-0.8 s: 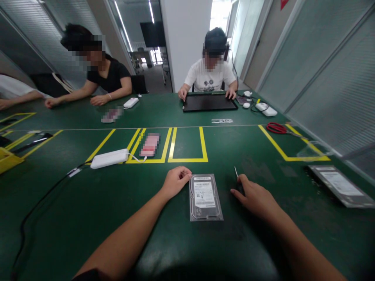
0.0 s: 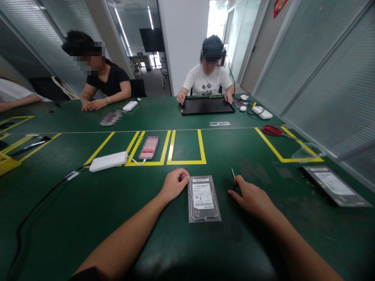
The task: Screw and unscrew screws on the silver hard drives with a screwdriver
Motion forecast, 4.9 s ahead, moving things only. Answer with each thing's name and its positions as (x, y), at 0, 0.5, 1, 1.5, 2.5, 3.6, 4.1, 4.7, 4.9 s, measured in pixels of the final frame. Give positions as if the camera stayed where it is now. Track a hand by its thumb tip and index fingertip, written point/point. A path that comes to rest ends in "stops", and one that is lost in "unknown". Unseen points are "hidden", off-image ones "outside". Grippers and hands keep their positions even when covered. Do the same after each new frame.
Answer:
black and yellow screwdriver: (237, 187) (239, 186) (235, 173) (213, 158) (195, 159) (192, 161) stops
right hand: (233, 191)/(235, 186) (237, 191)/(237, 185) (237, 177)/(234, 170) (213, 156)/(214, 151) (197, 154)/(195, 151) (192, 159)/(191, 155) (194, 160)/(190, 154) (194, 158)/(190, 154) (191, 159)/(191, 156)

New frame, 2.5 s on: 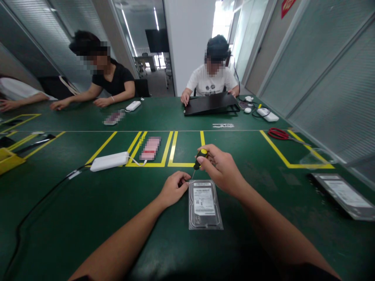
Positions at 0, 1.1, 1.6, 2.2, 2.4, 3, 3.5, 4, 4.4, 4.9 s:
black and yellow screwdriver: (197, 164) (194, 166) stops
right hand: (200, 158)/(198, 155) (194, 163)/(193, 158) (196, 164)/(192, 158) (197, 162)/(192, 158) (193, 163)/(193, 160) (193, 164)/(193, 161) (193, 164)/(193, 161) (194, 163)/(193, 161) stops

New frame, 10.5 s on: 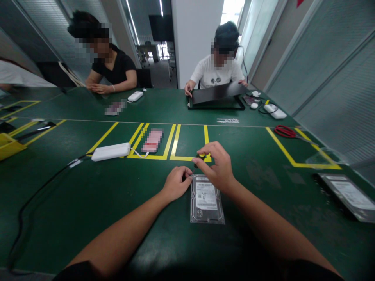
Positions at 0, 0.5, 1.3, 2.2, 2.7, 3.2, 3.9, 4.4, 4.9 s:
right hand: (197, 159)/(198, 154) (199, 157)/(198, 154) (201, 158)/(197, 150) (202, 156)/(198, 151) (203, 155)/(198, 151) (204, 155)/(199, 150) (200, 157)/(199, 152) (202, 156)/(198, 151) (203, 156)/(199, 150)

